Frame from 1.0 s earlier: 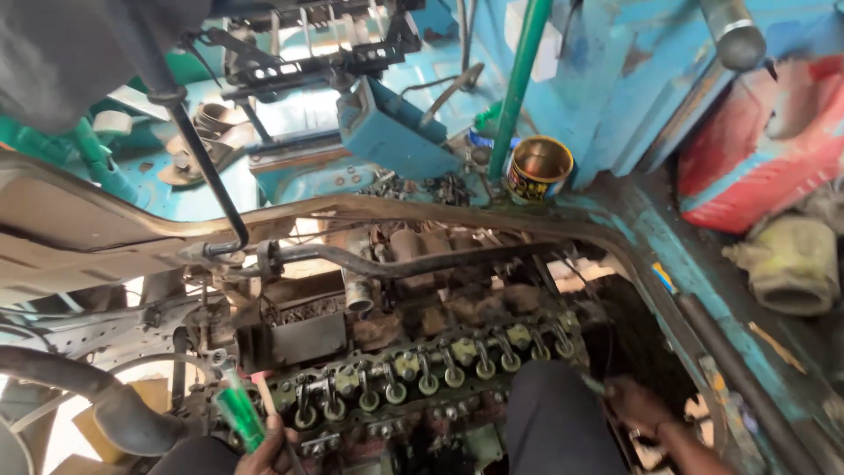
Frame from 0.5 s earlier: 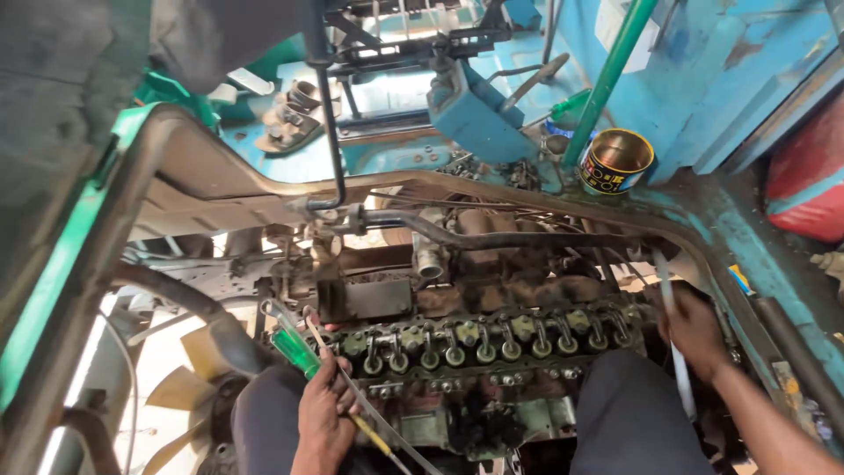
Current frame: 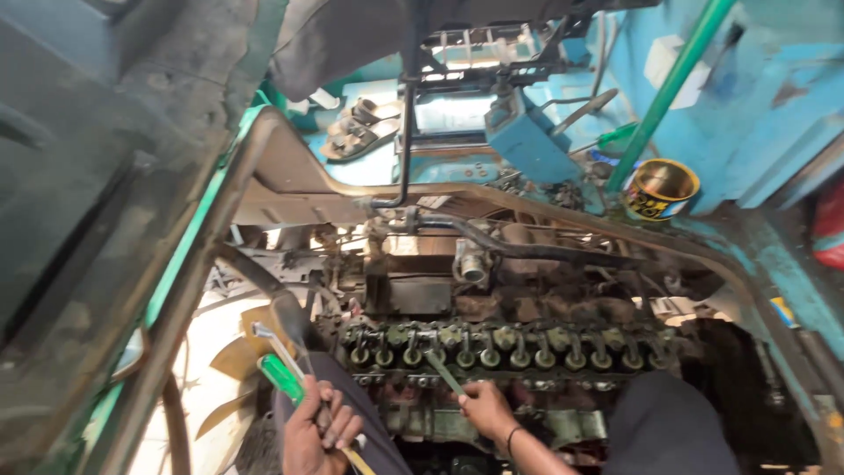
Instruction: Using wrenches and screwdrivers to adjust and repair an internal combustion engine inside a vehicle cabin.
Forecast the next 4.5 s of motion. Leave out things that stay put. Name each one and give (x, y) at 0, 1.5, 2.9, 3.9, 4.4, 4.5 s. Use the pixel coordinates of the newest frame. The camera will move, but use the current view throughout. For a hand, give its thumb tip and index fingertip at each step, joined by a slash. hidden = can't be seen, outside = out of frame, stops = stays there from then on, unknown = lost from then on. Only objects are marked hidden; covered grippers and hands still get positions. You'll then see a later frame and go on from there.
green-handled screwdriver and wrench bunch: (301, 393) (326, 381) (324, 391) stops
left hand: (301, 378)/(321, 398) (327, 367)/(347, 385) (327, 373)/(344, 394) (325, 374)/(344, 394) (329, 379)/(348, 398) (330, 380)/(349, 398)
right hand: (458, 391)/(458, 385) (451, 400)/(448, 417) (451, 390)/(445, 407) (449, 390)/(449, 414) stops

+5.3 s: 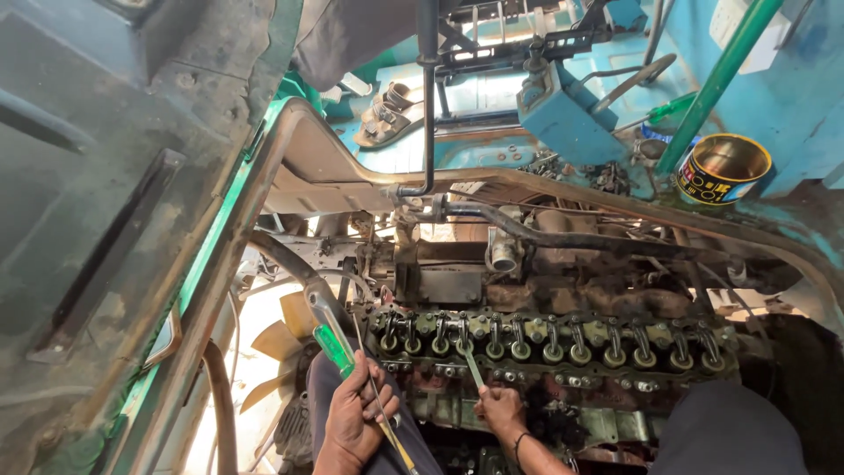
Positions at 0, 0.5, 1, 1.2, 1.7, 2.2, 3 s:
green-handled screwdriver and wrench bunch: (348, 367) (352, 366) (355, 361) (356, 357) (356, 359) (364, 350) (357, 354)
long metal feeler gauge: (476, 376) (477, 378) (531, 389) (534, 385) (536, 381) (536, 373) (538, 387)
left hand: (355, 355)/(371, 374) (357, 350)/(373, 372) (360, 346)/(379, 366) (362, 343)/(381, 363) (361, 344)/(379, 365) (372, 344)/(387, 361) (367, 333)/(380, 352)
right hand: (480, 383)/(477, 406) (482, 396)/(483, 413) (539, 403)/(532, 425) (544, 397)/(541, 413) (546, 391)/(543, 405) (545, 386)/(541, 399) (546, 401)/(540, 415)

